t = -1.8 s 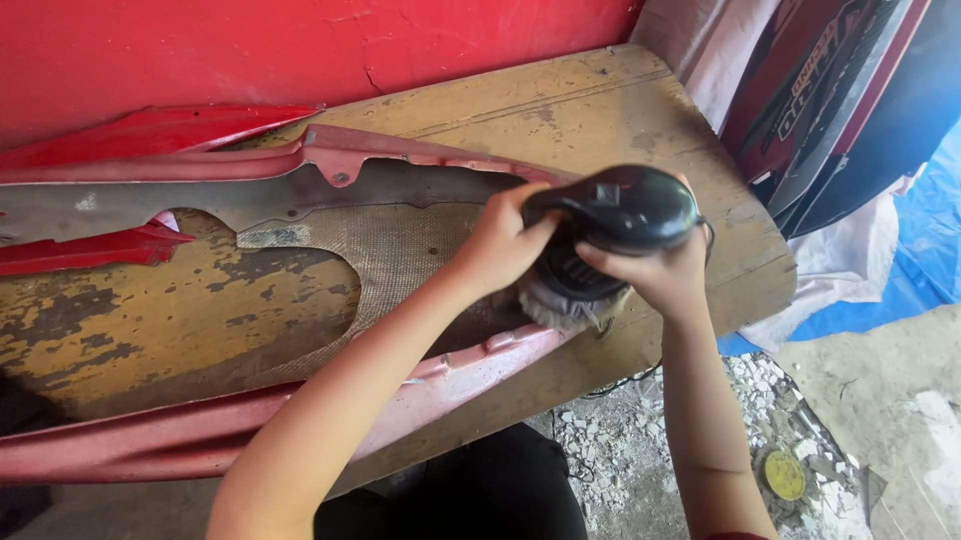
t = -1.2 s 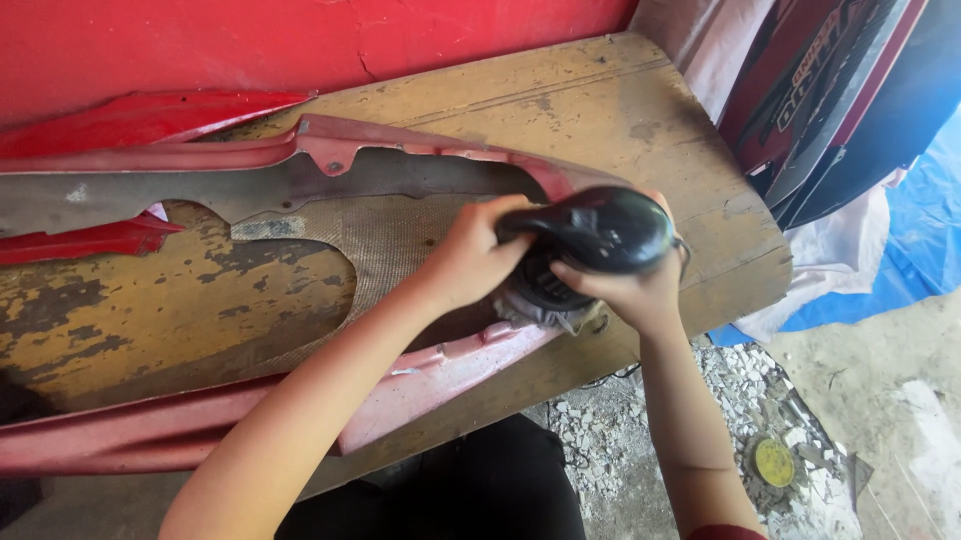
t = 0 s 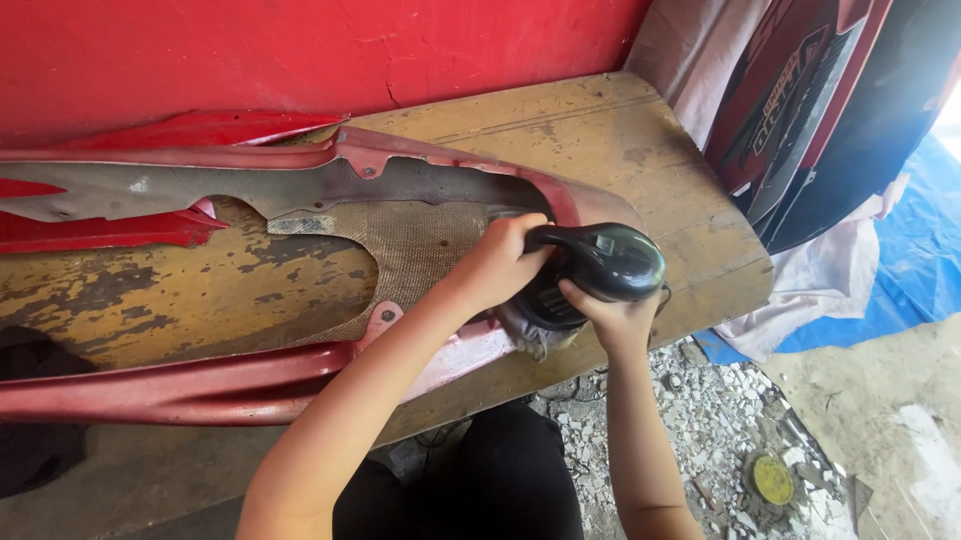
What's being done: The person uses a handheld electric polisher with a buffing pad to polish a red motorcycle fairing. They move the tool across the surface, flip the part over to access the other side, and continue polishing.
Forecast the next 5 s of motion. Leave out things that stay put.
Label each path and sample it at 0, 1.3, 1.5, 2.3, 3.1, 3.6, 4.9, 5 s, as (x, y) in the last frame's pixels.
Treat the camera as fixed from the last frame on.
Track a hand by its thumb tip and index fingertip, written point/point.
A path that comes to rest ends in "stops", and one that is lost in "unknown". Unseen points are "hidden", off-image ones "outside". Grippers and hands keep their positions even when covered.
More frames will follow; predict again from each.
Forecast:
left hand: (556, 248)/(551, 241) (562, 294)/(554, 267) (532, 298)/(525, 278) (494, 302)/(487, 282) (456, 329)/(451, 314) (491, 307)/(481, 287) (371, 278)/(365, 260) (360, 266)/(349, 266)
right hand: (568, 285)/(598, 255) (565, 330)/(604, 296) (544, 333)/(587, 294) (507, 342)/(544, 286) (478, 364)/(537, 295) (501, 346)/(546, 287) (413, 314)/(447, 257) (406, 314)/(435, 258)

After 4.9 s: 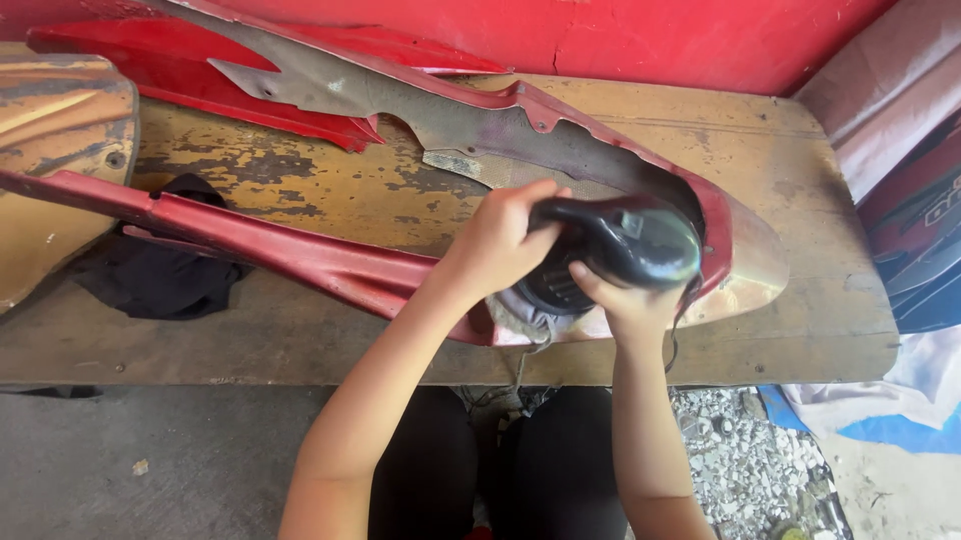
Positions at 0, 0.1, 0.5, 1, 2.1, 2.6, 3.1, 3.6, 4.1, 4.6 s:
left hand: (563, 222)/(562, 205) (558, 208)/(544, 206) (517, 242)/(515, 226) (539, 273)/(531, 275) (388, 266)/(400, 295) (366, 298)/(390, 320) (394, 287)/(387, 319) (323, 281)/(334, 307) (340, 268)/(356, 263) (421, 278)/(398, 266)
right hand: (576, 269)/(624, 227) (571, 267)/(613, 224) (541, 286)/(611, 219) (549, 339)/(625, 279) (434, 353)/(459, 260) (412, 394)/(436, 289) (418, 371)/(465, 288) (371, 360)/(413, 282) (394, 336)/(452, 263) (448, 318)/(508, 244)

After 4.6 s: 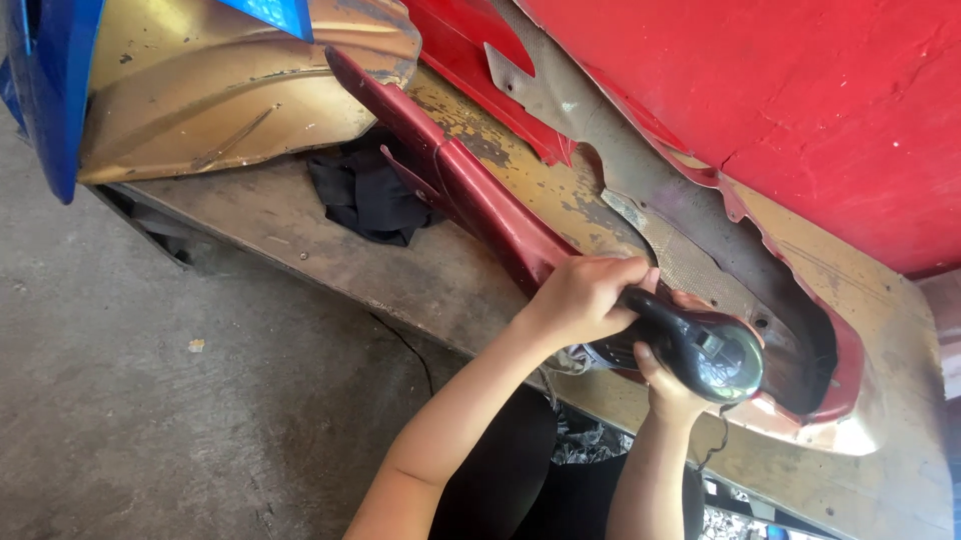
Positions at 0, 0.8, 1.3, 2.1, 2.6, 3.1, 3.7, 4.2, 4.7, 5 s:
left hand: (635, 300)/(636, 282) (631, 271)/(628, 252) (578, 199)/(573, 195) (574, 194)/(579, 182) (519, 146)/(523, 124) (565, 181)/(564, 166) (550, 234)/(536, 258) (610, 279)/(595, 298) (624, 280)/(603, 297) (666, 285)/(636, 306)
right hand: (637, 343)/(719, 308) (630, 322)/(672, 271) (587, 263)/(638, 221) (585, 258)/(642, 214) (534, 210)/(617, 157) (573, 243)/(640, 199) (559, 319)/(634, 268) (604, 352)/(685, 312) (635, 370)/(697, 317) (671, 390)/(759, 340)

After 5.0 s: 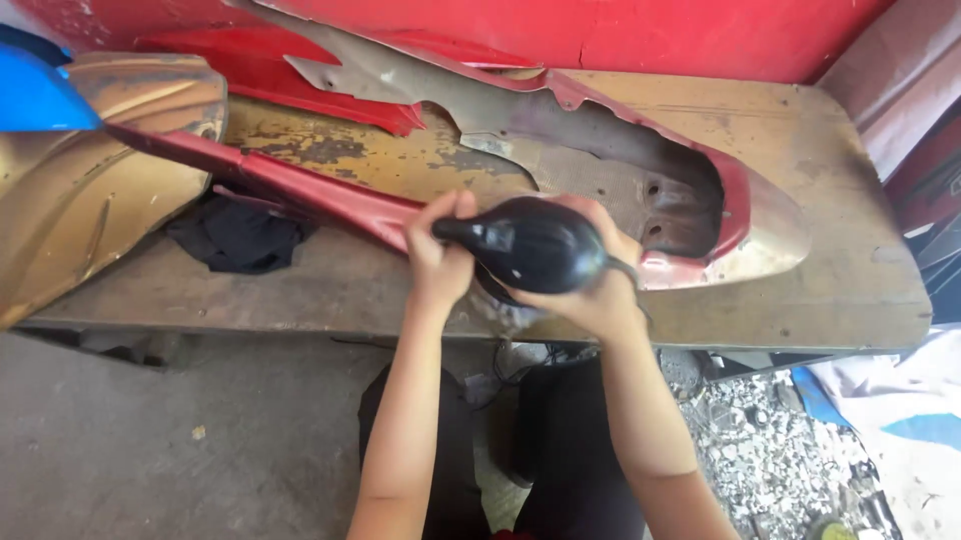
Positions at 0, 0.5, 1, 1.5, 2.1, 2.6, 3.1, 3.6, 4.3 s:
left hand: (471, 195)/(467, 225) (492, 199)/(477, 233) (488, 212)/(479, 241) (542, 207)/(511, 235) (585, 199)/(558, 216) (623, 212)/(604, 226) (638, 238)/(609, 253) (666, 244)/(636, 257) (697, 248)/(669, 252)
right hand: (507, 284)/(555, 205) (517, 278)/(556, 203) (525, 293)/(562, 218) (550, 283)/(613, 223) (580, 276)/(643, 224) (614, 284)/(687, 232) (628, 302)/(701, 252) (650, 309)/(724, 265) (677, 302)/(750, 267)

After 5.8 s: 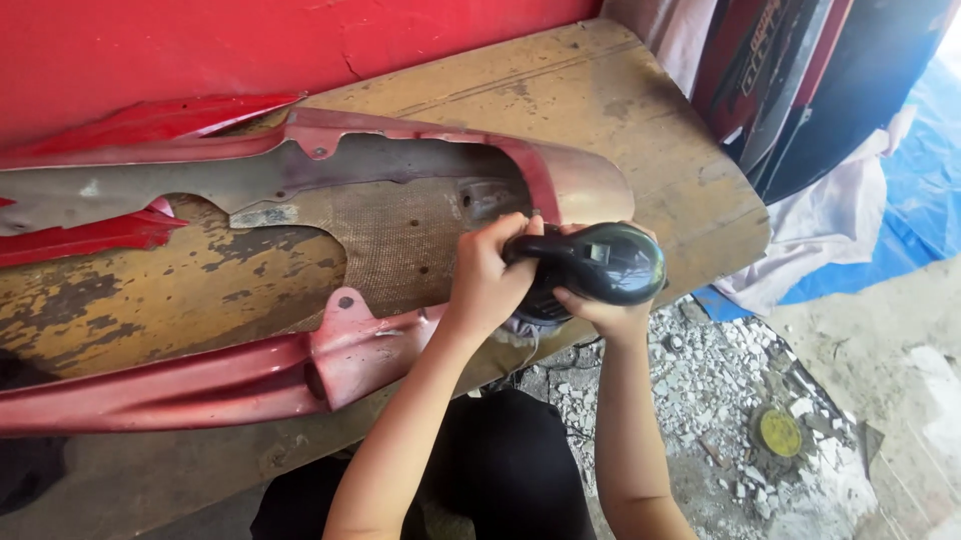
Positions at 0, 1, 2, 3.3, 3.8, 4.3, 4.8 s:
left hand: (542, 227)/(522, 250) (505, 201)/(481, 230) (377, 220)/(357, 257) (316, 279)/(299, 314) (316, 378)/(279, 344) (260, 346)/(208, 345) (294, 357)/(247, 379)
right hand: (555, 292)/(609, 224) (507, 281)/(569, 225) (437, 307)/(453, 251) (374, 373)/(401, 273) (386, 401)/(414, 309) (499, 352)/(530, 278) (369, 448)/(388, 359)

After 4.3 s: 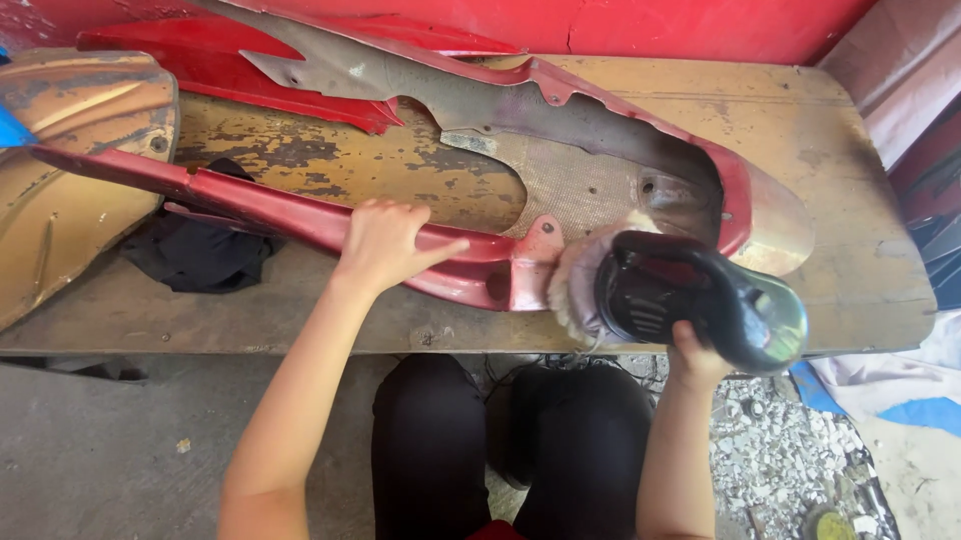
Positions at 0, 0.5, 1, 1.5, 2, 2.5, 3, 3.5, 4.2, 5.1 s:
left hand: (464, 247)/(415, 231) (481, 267)/(427, 272) (514, 339)/(502, 237) (414, 261)/(406, 249) (400, 276)/(390, 257) (336, 379)/(339, 345) (256, 476)/(295, 427) (211, 475)/(253, 432) (207, 460)/(248, 423) (123, 421)/(167, 382)
right hand: (679, 326)/(721, 276) (577, 352)/(637, 284) (529, 326)/(574, 244) (454, 302)/(475, 224) (430, 311)/(470, 227) (427, 338)/(429, 309) (366, 410)/(355, 413) (317, 414)/(279, 423) (284, 409)/(248, 419) (206, 381)/(144, 385)

